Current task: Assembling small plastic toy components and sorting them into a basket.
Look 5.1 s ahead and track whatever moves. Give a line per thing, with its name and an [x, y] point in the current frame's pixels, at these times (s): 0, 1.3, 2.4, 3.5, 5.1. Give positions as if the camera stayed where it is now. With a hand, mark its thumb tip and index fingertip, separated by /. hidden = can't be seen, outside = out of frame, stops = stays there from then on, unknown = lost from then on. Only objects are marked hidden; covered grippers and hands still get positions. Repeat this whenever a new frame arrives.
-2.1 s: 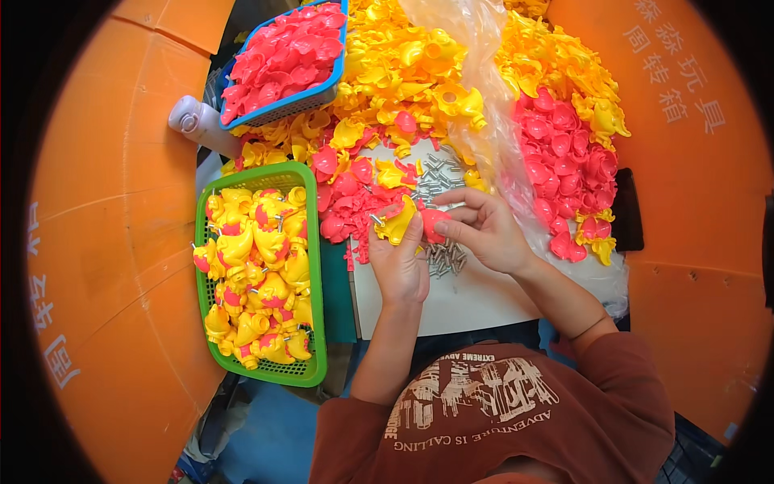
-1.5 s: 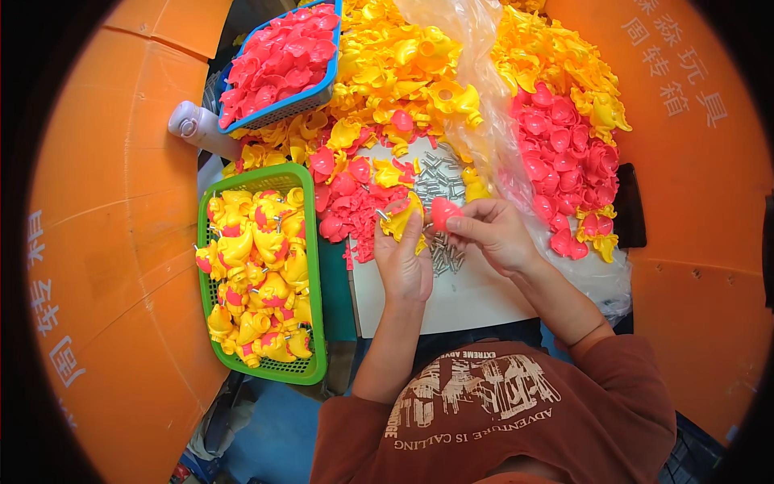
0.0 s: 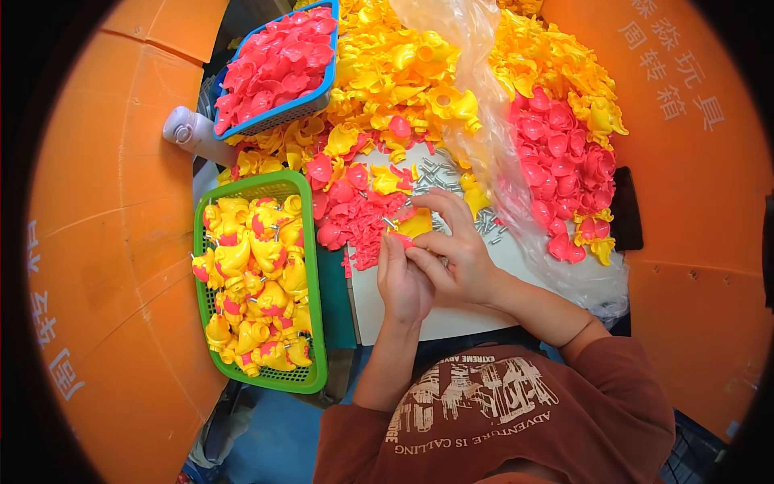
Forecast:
yellow toy body half with metal pin: [415, 224] [393, 228] [432, 258] [428, 252] [456, 279]
pink oval belly piece: [402, 242] [383, 243] [423, 257] [415, 261] [449, 284]
yellow toy shell half: [387, 180] [425, 196] [433, 249] [432, 242] [462, 273]
left hand: [379, 236]/[405, 210] [351, 235]/[382, 199] [392, 239]/[423, 208] [441, 260]/[427, 217] [477, 294]/[445, 240]
right hand: [416, 253]/[417, 244] [451, 235]/[455, 196] [444, 277]/[426, 236] [450, 230]/[433, 188] [468, 279]/[449, 265]

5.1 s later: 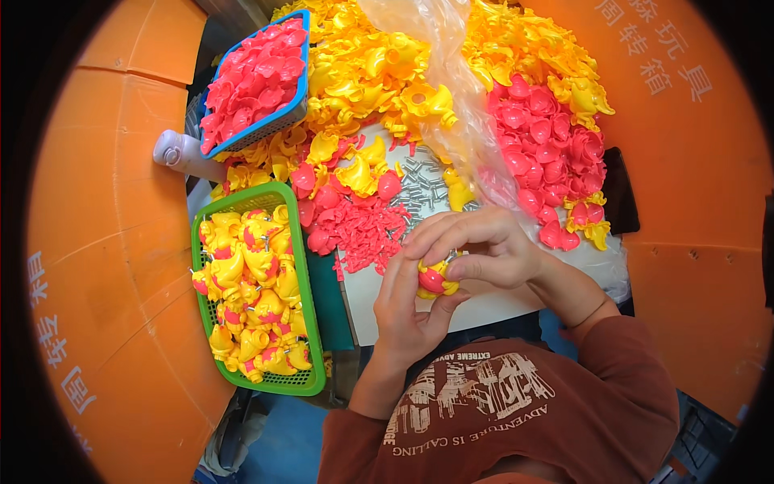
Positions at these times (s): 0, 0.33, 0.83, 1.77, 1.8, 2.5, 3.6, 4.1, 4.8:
yellow toy body half with metal pin: [438, 276] [432, 268] [240, 266] hidden hidden hidden hidden hidden hidden
pink oval belly piece: [431, 281] [428, 271] [243, 271] hidden hidden hidden hidden hidden hidden
yellow toy shell half: [445, 269] [439, 258] [247, 259] hidden hidden hidden hidden hidden hidden
yellow toy body half: hidden hidden hidden hidden hidden [393, 210] [405, 218] [407, 222] [377, 233]
small metal pin: hidden hidden hidden hidden hidden hidden [406, 204] [383, 215] [359, 226]
left hand: [464, 289]/[424, 238] [459, 287]/[427, 240] [257, 261]/[218, 259] [204, 274]/[177, 267] [214, 271]/[187, 260] [386, 206]/[377, 193] [409, 217]/[401, 199] [407, 222]/[402, 206] [382, 232]/[374, 221]
right hand: [447, 275]/[427, 262] [446, 266]/[430, 254] [451, 202]/[443, 167] [503, 80]/[507, 70] [504, 79]/[509, 69] [443, 218]/[435, 208] [419, 206]/[409, 197] [414, 208]/[408, 201] [389, 188]/[385, 172]

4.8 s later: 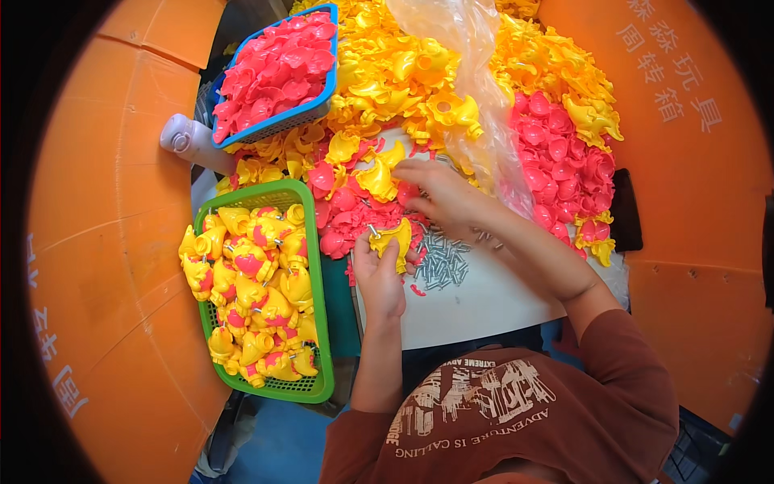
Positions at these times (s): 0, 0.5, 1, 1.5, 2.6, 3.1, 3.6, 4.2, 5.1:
yellow toy body half: [392, 240] [405, 224] [426, 212] [425, 213] [374, 230] [417, 223] [424, 223] [371, 234] [431, 249]
small metal pin: [374, 231] [384, 214] [404, 212] [404, 217] [347, 229] [391, 216] [397, 215] [342, 235] hidden
pink oval belly piece: [408, 191] [429, 210] [424, 230] [423, 236] [365, 246] [408, 239] [414, 238] [364, 250] [423, 250]
yellow toy shell half: [376, 180] [376, 180] [376, 180] [376, 180] [372, 165] [450, 203] [462, 216] [537, 133] [538, 149]
yellow toy shell half: hidden hidden hidden hidden hidden [398, 183] [398, 183] [398, 183] [433, 234]
left hand: [397, 239]/[389, 227] [392, 221]/[399, 208] [387, 220]/[419, 196] [391, 223]/[421, 197] [346, 238]/[365, 213] [382, 223]/[408, 198] [389, 222]/[416, 198] [344, 240]/[358, 216] [401, 228]/[430, 208]
right hand: [406, 195]/[402, 178] [437, 215]/[430, 208] [442, 235]/[432, 225] [440, 242]/[431, 232] [381, 177]/[379, 169] [430, 154]/[422, 164] [450, 221]/[438, 187] [464, 155]/[462, 128] [446, 212]/[425, 191]

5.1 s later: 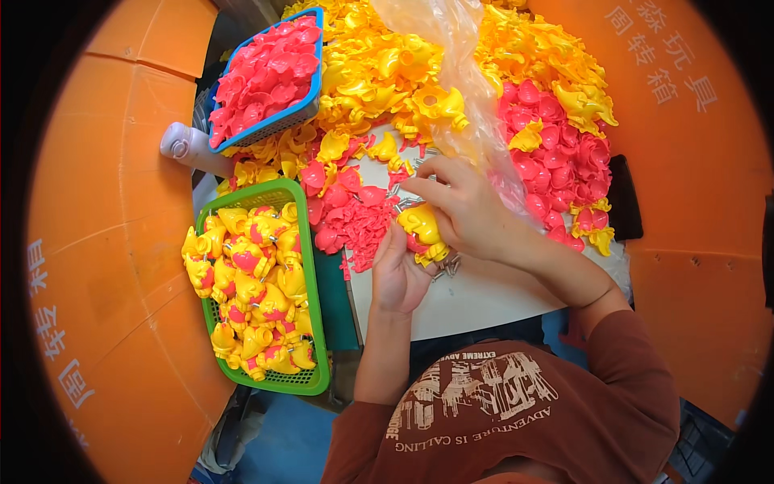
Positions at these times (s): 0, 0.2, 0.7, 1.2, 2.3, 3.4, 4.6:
yellow toy body half: [422, 241] [427, 241] [428, 246] [432, 244] [386, 232] [405, 234] [384, 234]
small metal pin: hidden hidden [402, 216] [405, 233] [359, 226] [380, 225] [359, 226]
pink oval belly piece: [414, 242] [417, 242] [421, 248] [417, 258] [375, 247] [398, 253] [372, 247]
yellow toy shell half: [421, 225] [424, 227] [426, 235] [437, 237] [441, 210] [444, 216] [434, 218]
left hand: [391, 221]/[420, 200] [391, 223]/[422, 199] [393, 234]/[415, 203] [445, 259]/[426, 211] [357, 239]/[375, 213] [382, 233]/[398, 213] [350, 236]/[375, 215]
right hand: [434, 203]/[412, 183] [440, 250]/[417, 203] [445, 274]/[422, 221] [458, 230]/[435, 193] [436, 254]/[432, 196] [425, 210]/[416, 189] [430, 240]/[415, 188]

